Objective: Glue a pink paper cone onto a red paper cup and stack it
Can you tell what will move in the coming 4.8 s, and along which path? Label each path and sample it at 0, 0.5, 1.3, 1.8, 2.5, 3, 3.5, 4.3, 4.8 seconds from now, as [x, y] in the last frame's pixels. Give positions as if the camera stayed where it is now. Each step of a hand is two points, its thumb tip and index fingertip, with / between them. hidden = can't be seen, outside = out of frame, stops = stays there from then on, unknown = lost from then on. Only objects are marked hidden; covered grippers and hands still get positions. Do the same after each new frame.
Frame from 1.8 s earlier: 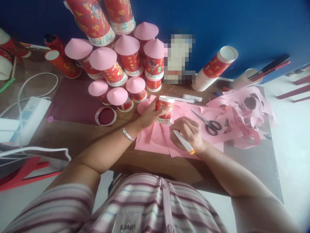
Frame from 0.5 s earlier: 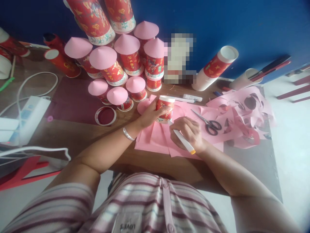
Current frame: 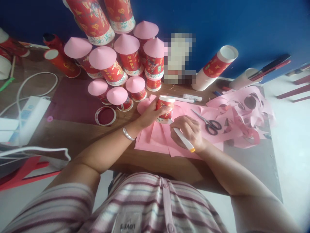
white pen with orange end: [184, 139] [188, 141] [183, 142] [183, 141] [184, 141] [184, 142] [182, 143] [182, 143] [187, 121]
right hand: [174, 126]/[171, 129] [176, 127]/[173, 130] [173, 128]/[169, 132] [173, 129]/[170, 133] [173, 129]/[171, 133] [174, 129]/[172, 133] [172, 130]/[169, 134] [171, 129]/[168, 132] [175, 119]/[176, 114]

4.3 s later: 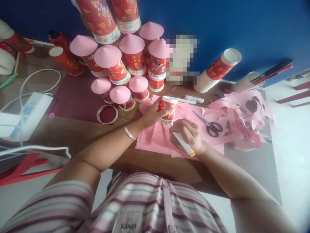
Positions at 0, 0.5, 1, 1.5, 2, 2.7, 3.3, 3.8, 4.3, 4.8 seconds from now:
red patterned paper cup: [168, 111] [166, 109] [165, 107] [168, 104] [170, 101] [183, 96] [179, 99] [170, 107] [163, 102] [164, 101]
white pen with orange end: [184, 144] [189, 122] [182, 123] [183, 120] [184, 116] [200, 109] [197, 110] [187, 116] [189, 112] [183, 110]
left hand: [174, 107]/[170, 103] [171, 103]/[169, 102] [163, 96]/[166, 100] unknown
right hand: [173, 130]/[170, 133] [177, 119]/[178, 114] [173, 120]/[172, 118] [176, 117]/[174, 118] [179, 114]/[177, 114] [185, 108]/[193, 107] [184, 110]/[191, 108] [178, 115]/[181, 115] [180, 111]/[183, 111] [178, 114]/[177, 111]

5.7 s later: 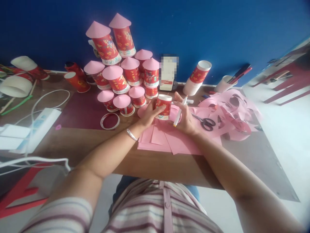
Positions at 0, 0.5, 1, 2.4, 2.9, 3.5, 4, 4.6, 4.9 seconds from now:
red patterned paper cup: [163, 107] [170, 103] [169, 107] [164, 108] [167, 109] [163, 107] [164, 109] stops
white pen with orange end: [180, 112] [186, 108] [186, 108] [182, 117] [183, 117] [192, 118] [204, 117] [182, 124] [182, 124]
left hand: [166, 104]/[165, 99] [163, 101]/[171, 96] [174, 122]/[172, 107] [171, 122]/[171, 108] [169, 120]/[169, 108] [169, 119]/[167, 107] [172, 122]/[164, 106] stops
right hand: [165, 123]/[173, 103] [168, 118]/[180, 97] [170, 120]/[178, 100] [170, 122]/[174, 110] [170, 122]/[174, 110] [180, 119]/[177, 107] [180, 108]/[183, 108] [171, 116]/[169, 114] [171, 114]/[168, 113]

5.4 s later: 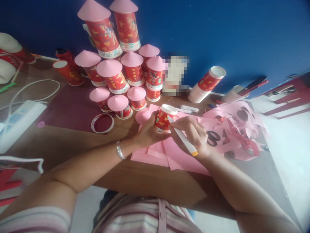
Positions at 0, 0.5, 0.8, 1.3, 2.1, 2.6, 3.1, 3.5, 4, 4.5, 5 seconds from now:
white pen with orange end: [185, 139] [190, 136] [194, 134] [196, 133] [197, 130] [196, 133] [181, 149] [179, 143] [176, 145] [178, 146] [183, 141]
right hand: [173, 126]/[172, 127] [178, 123]/[176, 125] [179, 120]/[179, 123] [180, 120]/[180, 122] [179, 122]/[182, 125] [179, 123]/[182, 128] [172, 134]/[167, 135] [174, 130]/[168, 130] [170, 132]/[165, 132] [170, 132]/[165, 131] [177, 128]/[169, 128]

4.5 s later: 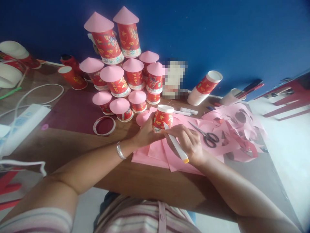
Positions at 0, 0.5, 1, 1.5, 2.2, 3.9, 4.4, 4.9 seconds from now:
white pen with orange end: [177, 147] [182, 143] [184, 142] [178, 147] [184, 143] [186, 145] [184, 147] [187, 149]
right hand: [170, 133]/[165, 133] [176, 130]/[169, 130] [176, 130]/[170, 129] [171, 135]/[166, 134] [175, 129]/[172, 130] [174, 131]/[172, 131] [174, 133]/[169, 134] [175, 134]/[172, 135]

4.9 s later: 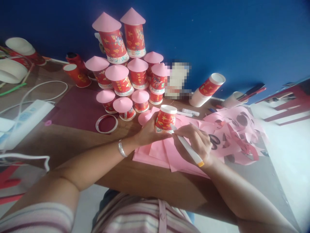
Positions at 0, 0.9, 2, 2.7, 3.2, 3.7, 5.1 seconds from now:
red patterned paper cup: hidden [163, 115] [163, 117] [171, 123] [170, 124] [167, 119] [160, 113]
white pen with orange end: [189, 150] [188, 132] [179, 129] [188, 123] [190, 123] [196, 124] [200, 128]
right hand: [177, 134]/[174, 134] [178, 127]/[176, 122] [174, 127]/[171, 117] [171, 125]/[181, 109] [175, 126]/[180, 113] [187, 120]/[185, 108] [189, 119]/[183, 113]

